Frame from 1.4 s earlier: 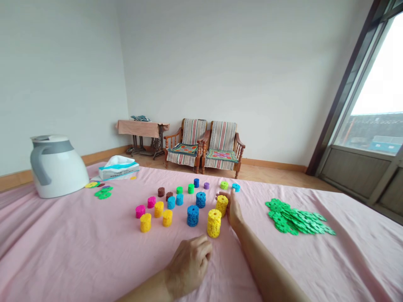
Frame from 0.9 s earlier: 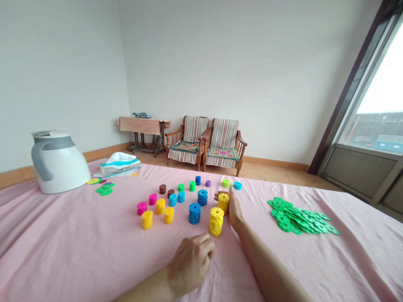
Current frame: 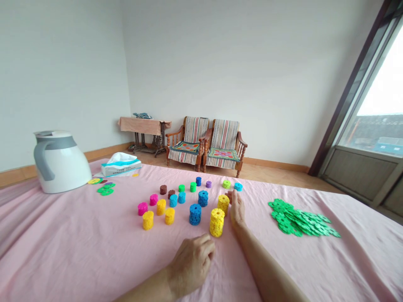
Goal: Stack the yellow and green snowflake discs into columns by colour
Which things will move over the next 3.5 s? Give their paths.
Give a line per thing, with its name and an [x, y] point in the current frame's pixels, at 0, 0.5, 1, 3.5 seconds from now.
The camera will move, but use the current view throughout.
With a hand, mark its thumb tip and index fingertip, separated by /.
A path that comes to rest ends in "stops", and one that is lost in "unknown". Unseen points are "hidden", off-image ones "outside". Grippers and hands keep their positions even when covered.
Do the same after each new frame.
pile of green snowflake discs: [300, 221] [300, 221] [300, 221] [293, 226]
left hand: [202, 258]/[210, 263] outside/[235, 268] outside/[238, 268] outside
right hand: [235, 190]/[227, 193] [236, 202]/[235, 204] [267, 236]/[264, 229] [268, 231]/[266, 224]

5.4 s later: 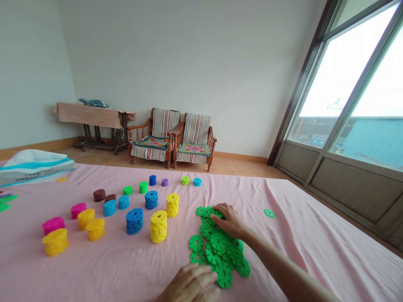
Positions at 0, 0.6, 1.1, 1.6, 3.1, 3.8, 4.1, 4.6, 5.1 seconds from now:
pile of green snowflake discs: [219, 243] [216, 259] stops
green snowflake disc: [269, 213] [265, 212] [225, 231] hidden hidden hidden hidden hidden hidden
green snowflake disc: hidden hidden hidden hidden [187, 224] [187, 224] [190, 225] [194, 226] [207, 201]
left hand: [206, 299]/[218, 289] [201, 291]/[213, 286] outside/[216, 288] outside/[212, 288] [205, 298]/[209, 294] [208, 298]/[209, 294] [205, 297]/[209, 294] [207, 296]/[207, 294] [209, 295]/[209, 291]
right hand: [212, 217]/[211, 211] [263, 213]/[262, 212] [225, 232]/[222, 232] [194, 227]/[193, 218] [213, 215]/[210, 208] [192, 229]/[182, 215] [192, 233]/[185, 224] [195, 237]/[193, 225] [204, 203]/[209, 200]

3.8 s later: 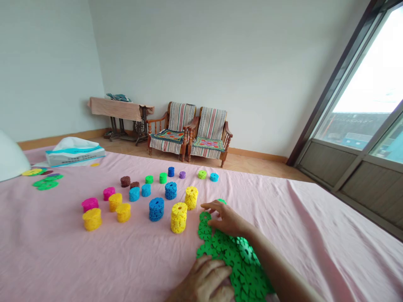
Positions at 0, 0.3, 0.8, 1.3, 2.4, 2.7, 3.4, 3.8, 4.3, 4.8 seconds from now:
green snowflake disc: [205, 216] [208, 218] [212, 219] [225, 197] [221, 202] [221, 202] [221, 202] hidden hidden hidden
green snowflake disc: [204, 226] [204, 226] [204, 226] [204, 226] [204, 226] [204, 226] [225, 191] [222, 200] stops
left hand: [228, 295]/[229, 290] [226, 293]/[229, 291] [228, 293]/[228, 291] [230, 293]/[230, 288] [230, 296]/[231, 289] [230, 296]/[229, 293] [231, 298]/[231, 291] [230, 296]/[231, 291] [232, 298]/[231, 289] [222, 287]/outside
right hand: [211, 223]/[200, 207] [211, 227]/[204, 217] [214, 231]/[211, 218] [222, 198]/[226, 196] [222, 200]/[224, 197] [211, 234]/[198, 220] [222, 194]/[226, 190] [220, 203]/[223, 200] [220, 205]/[223, 200] [207, 240]/[198, 227]

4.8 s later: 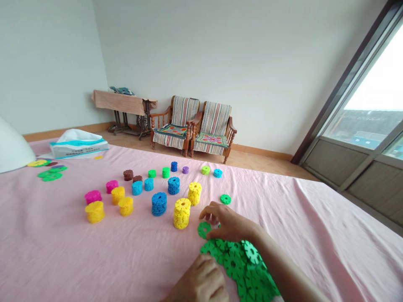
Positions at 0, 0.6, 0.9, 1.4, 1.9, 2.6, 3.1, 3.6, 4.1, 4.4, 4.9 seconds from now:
green snowflake disc: [205, 229] [208, 221] [210, 237] [228, 196] [226, 195] [227, 198] [227, 198] [227, 198] hidden hidden hidden
green snowflake disc: hidden hidden hidden hidden hidden [210, 257] [210, 253] [221, 250] [229, 195] stops
left hand: [226, 287]/outside [203, 231]/[206, 246] [208, 232]/[205, 245] [209, 237]/[209, 249] [211, 237]/[212, 254] [215, 253]/[211, 256] [213, 264]/[217, 252] [221, 262]/[221, 243] [231, 202]/[226, 194] [229, 194]/[225, 190] [228, 196]/[224, 191]
right hand: [211, 237]/[202, 223] [221, 223]/[215, 223] [212, 256]/[205, 226] [225, 202]/[228, 193] [223, 200]/[225, 194] [259, 191]/[256, 194] [260, 193]/[257, 196] [260, 193]/[256, 197] stops

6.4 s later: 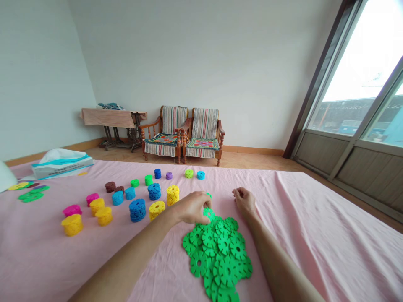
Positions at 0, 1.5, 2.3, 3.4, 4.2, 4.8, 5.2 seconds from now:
green snowflake disc: [209, 215] [207, 195] [206, 196] hidden hidden hidden hidden
green snowflake disc: [231, 224] [231, 224] [231, 221] [206, 192] [207, 194] stops
left hand: [208, 222]/[212, 211] [212, 202]/[211, 195] [238, 233]/[231, 219] [209, 196]/[206, 194] [209, 198]/[206, 196] [226, 214]/[223, 207] [233, 233]/[229, 221]

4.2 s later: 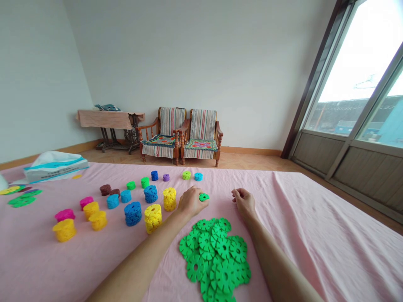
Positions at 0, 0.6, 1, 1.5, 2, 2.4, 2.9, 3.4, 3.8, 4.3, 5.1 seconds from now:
green snowflake disc: [224, 225] [224, 225] [225, 224] [203, 193] [203, 195] [204, 196] [204, 197] [204, 197] [204, 197] hidden hidden
green snowflake disc: hidden hidden hidden [219, 230] [219, 230] [219, 230] [221, 229] [221, 231] [222, 231] [202, 192] [204, 196]
left hand: [206, 200]/[203, 198] [223, 216]/[221, 209] [231, 235]/[226, 224] [207, 197]/[204, 191] [206, 199]/[203, 198] [207, 200]/[204, 195] [223, 245]/[228, 227] [219, 243]/[225, 229] [222, 244]/[226, 230] [204, 195]/[203, 192] [205, 200]/[204, 199]

